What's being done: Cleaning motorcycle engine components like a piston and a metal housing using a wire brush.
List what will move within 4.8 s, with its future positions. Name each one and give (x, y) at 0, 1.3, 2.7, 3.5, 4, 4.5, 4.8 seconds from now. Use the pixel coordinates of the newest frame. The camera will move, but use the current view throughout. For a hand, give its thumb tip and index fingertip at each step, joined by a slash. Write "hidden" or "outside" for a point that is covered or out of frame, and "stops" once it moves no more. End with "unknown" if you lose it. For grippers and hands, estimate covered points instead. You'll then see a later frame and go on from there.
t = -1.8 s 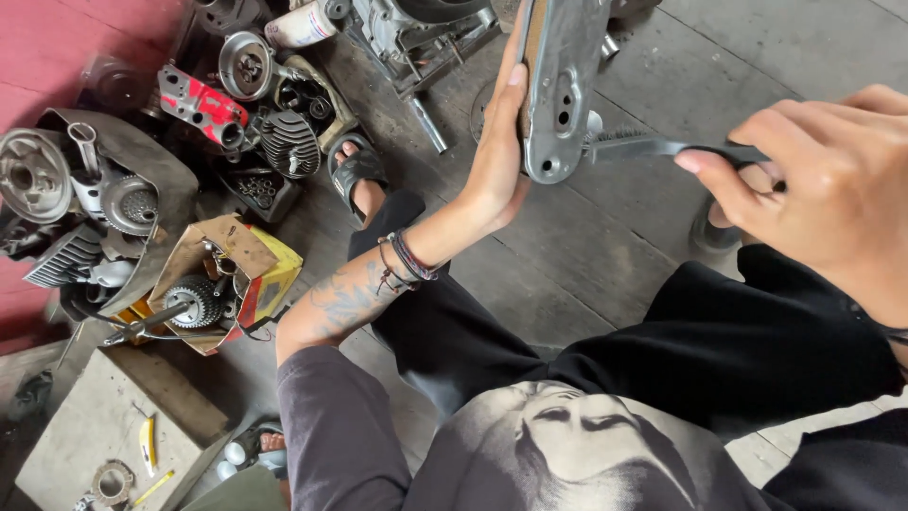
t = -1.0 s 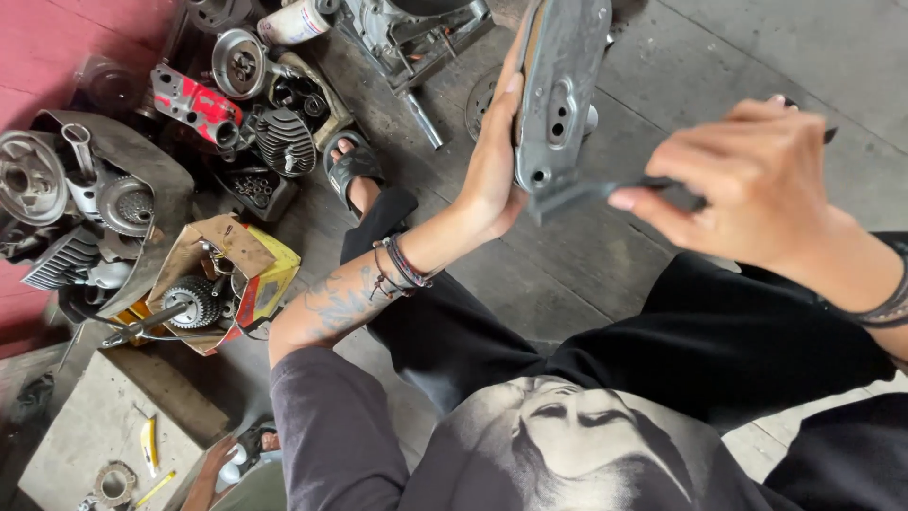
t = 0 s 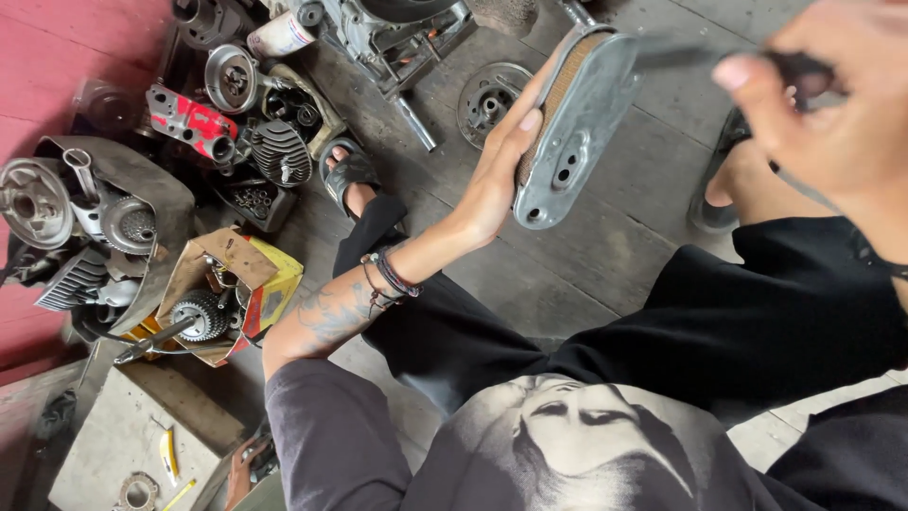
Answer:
oval metal air filter: (575, 128) (586, 116) (586, 161) (579, 169) (577, 171) (542, 149) (543, 139)
black-handled wire brush: (759, 64) (697, 169) (728, 129) (696, 124) (687, 115) (706, 81) (634, 185)
left hand: (541, 123)/(563, 55) (547, 139)/(572, 59) (554, 174)/(597, 111) (544, 178)/(593, 127) (538, 174)/(589, 129) (519, 114)/(578, 121) (525, 108)/(566, 122)
right hand: (720, 65)/(762, 83) (651, 146)/(721, 153) (668, 141)/(715, 139) (665, 128)/(681, 135) (659, 123)/(672, 129) (678, 84)/(683, 86) (608, 176)/(619, 176)

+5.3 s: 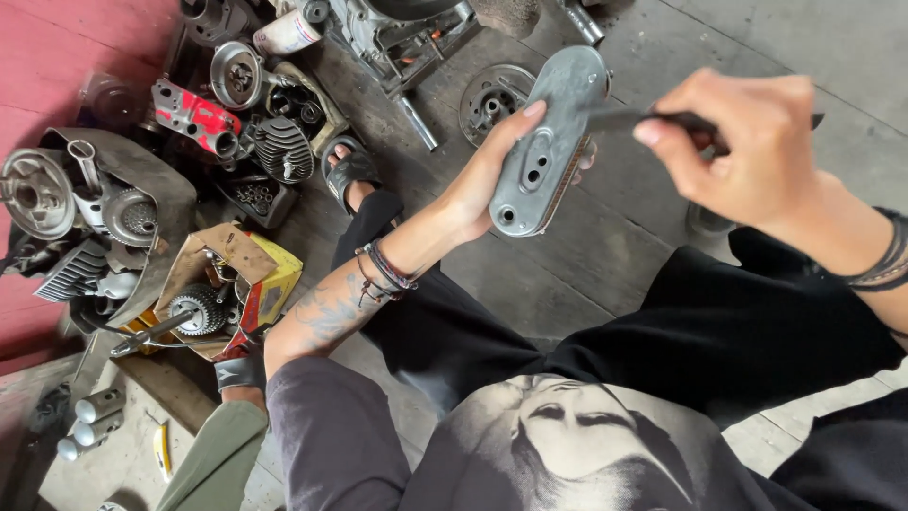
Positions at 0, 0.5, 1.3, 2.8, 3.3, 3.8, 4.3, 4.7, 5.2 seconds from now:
oval metal air filter: (549, 141) (566, 148) (572, 157) (563, 145) outside (672, 57) (564, 171) (555, 197) (554, 213)
black-handled wire brush: (681, 122) (660, 207) (691, 191) (684, 201) (779, 27) (879, 2) (690, 97) (670, 175) (643, 216)
left hand: (530, 110)/(574, 119) (547, 126)/(561, 66) (555, 138)/(574, 72) (544, 138)/(550, 53) (590, 27)/outside (524, 192)/outside (531, 172)/(561, 111) (517, 198)/(550, 138) (517, 230)/(545, 139)
right hand: (636, 136)/(651, 141) (616, 201)/(640, 205) (642, 172)/(673, 190) (643, 200)/(669, 199) outside outside (669, 104)/(662, 75) (647, 160)/(645, 165) (634, 206)/(639, 212)

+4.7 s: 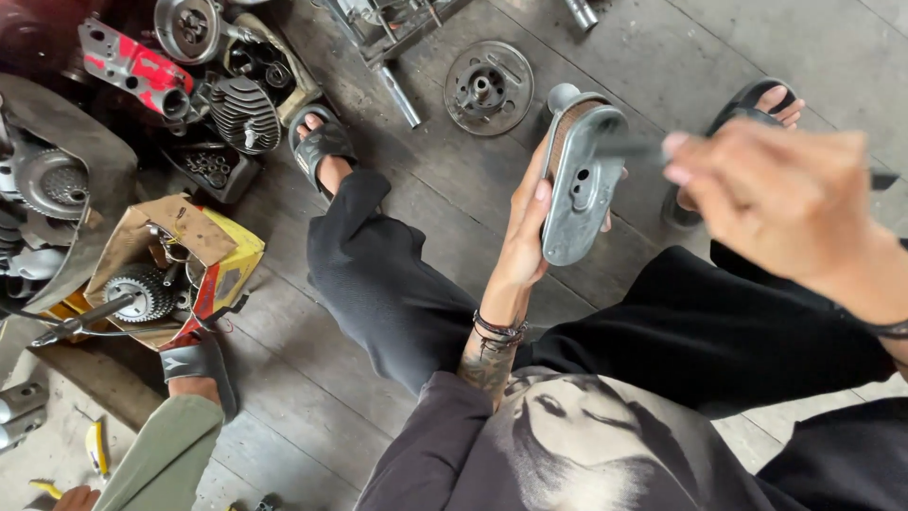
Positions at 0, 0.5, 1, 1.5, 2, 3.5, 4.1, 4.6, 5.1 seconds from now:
oval metal air filter: (582, 180) (577, 197) (619, 248) (628, 249) (605, 253) (597, 232) (594, 231) (594, 230) (601, 228)
black-handled wire brush: (717, 156) (684, 200) (744, 175) (750, 190) (706, 261) (711, 272) (713, 264) (721, 267) (724, 261)
left hand: (547, 180)/(570, 116) (545, 216)/(561, 117) (601, 217)/(618, 162) (610, 220)/(625, 167) (583, 216)/(603, 175) (565, 200)/(580, 158) (559, 196)/(578, 156) stops
right hand: (690, 141)/(690, 145) (672, 189)/(681, 196) (710, 190)/(736, 170) (715, 197)/(760, 198) (692, 255)/(709, 246) (660, 294)/(671, 279) (670, 280)/(679, 266) (673, 290)/(683, 276) (680, 273)/(688, 261)

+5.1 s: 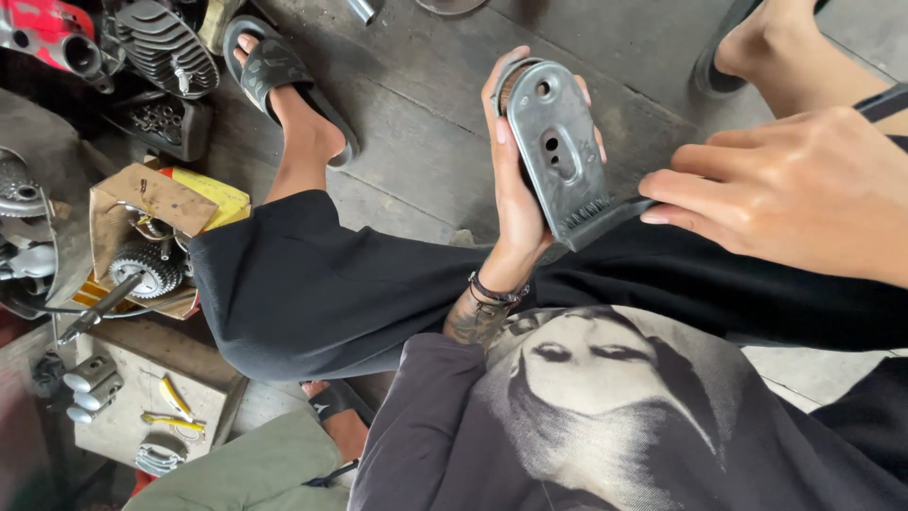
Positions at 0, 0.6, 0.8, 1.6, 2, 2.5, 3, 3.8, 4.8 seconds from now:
oval metal air filter: (558, 150) (536, 136) (530, 137) (557, 163) (563, 164) (600, 179) (608, 182) (589, 166) (586, 162)
black-handled wire brush: (717, 177) (681, 157) (673, 198) (718, 164) (704, 194) (721, 167) (720, 141) (713, 146) (735, 85)
left hand: (499, 119)/(519, 52) (487, 107)/(496, 36) (481, 99)/(496, 31) (515, 109)/(551, 54) (523, 113)/(557, 58) (567, 125)/(604, 75) (583, 141)/(610, 82) (567, 152)/(573, 80) (570, 153)/(560, 75)
right hand: (661, 197)/(672, 181) (624, 185)/(644, 177) (628, 207)/(644, 198) (676, 159)/(695, 157) (667, 188)/(684, 183) (684, 180)/(691, 168) (689, 146)/(708, 137) (718, 137)/(731, 142) (760, 79)/(724, 125)

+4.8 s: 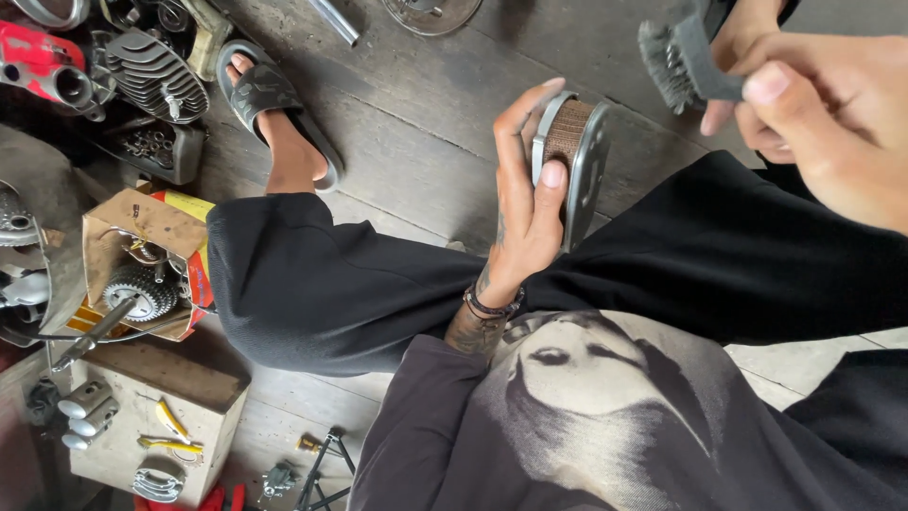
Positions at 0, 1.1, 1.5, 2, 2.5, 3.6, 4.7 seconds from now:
oval metal air filter: (575, 168) (573, 180) (552, 186) (526, 154) (526, 168) (472, 165) (289, 122)
black-handled wire brush: (724, 82) (718, 115) (696, 162) (700, 188) (719, 148) (524, 35) (273, 53)
left hand: (556, 160)/(545, 82) (542, 174)/(597, 112) (510, 147)/(581, 136) (482, 119)/(544, 77) (487, 129)/(544, 100) (418, 170)/(455, 104) (256, 156)/(271, 104)
right hand: (748, 76)/(716, 123) (739, 107)/(725, 90) (705, 161)/(688, 147) (651, 218)/(631, 211) (720, 177)/(707, 134) (569, 27)/(510, 11) (285, 44)/(257, 58)

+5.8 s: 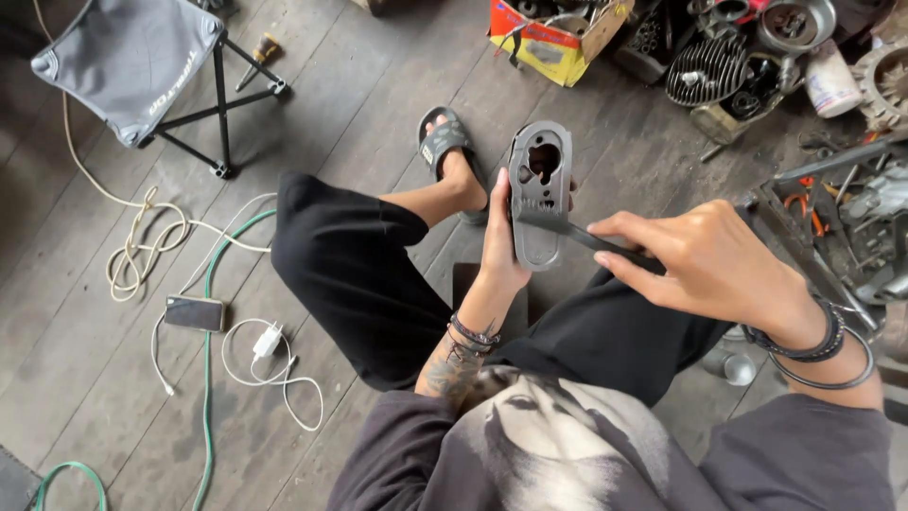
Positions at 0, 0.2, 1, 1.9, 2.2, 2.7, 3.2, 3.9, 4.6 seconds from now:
oval metal air filter: (541, 194) (521, 216) (533, 240) (557, 217) (552, 202) (555, 209) (568, 202) stops
black-handled wire brush: (603, 246) (576, 294) (556, 286) (606, 201) (602, 171) (626, 173) (607, 204) (629, 192) (654, 162)
left hand: (502, 173)/(553, 162) (478, 202)/(529, 184) (497, 214)/(549, 217) (527, 191)/(556, 191) (530, 173)/(555, 180) (543, 176)/(552, 189) (551, 177)/(559, 189) (551, 174)/(562, 185) (559, 175)/(567, 184)
right hand: (612, 251)/(598, 220) (581, 310)/(566, 286) (558, 311)/(557, 291) (562, 226)/(597, 209) (559, 198)/(590, 179) (576, 201)/(601, 186) (565, 221)/(591, 206) (580, 206)/(608, 192) (591, 194)/(622, 178)

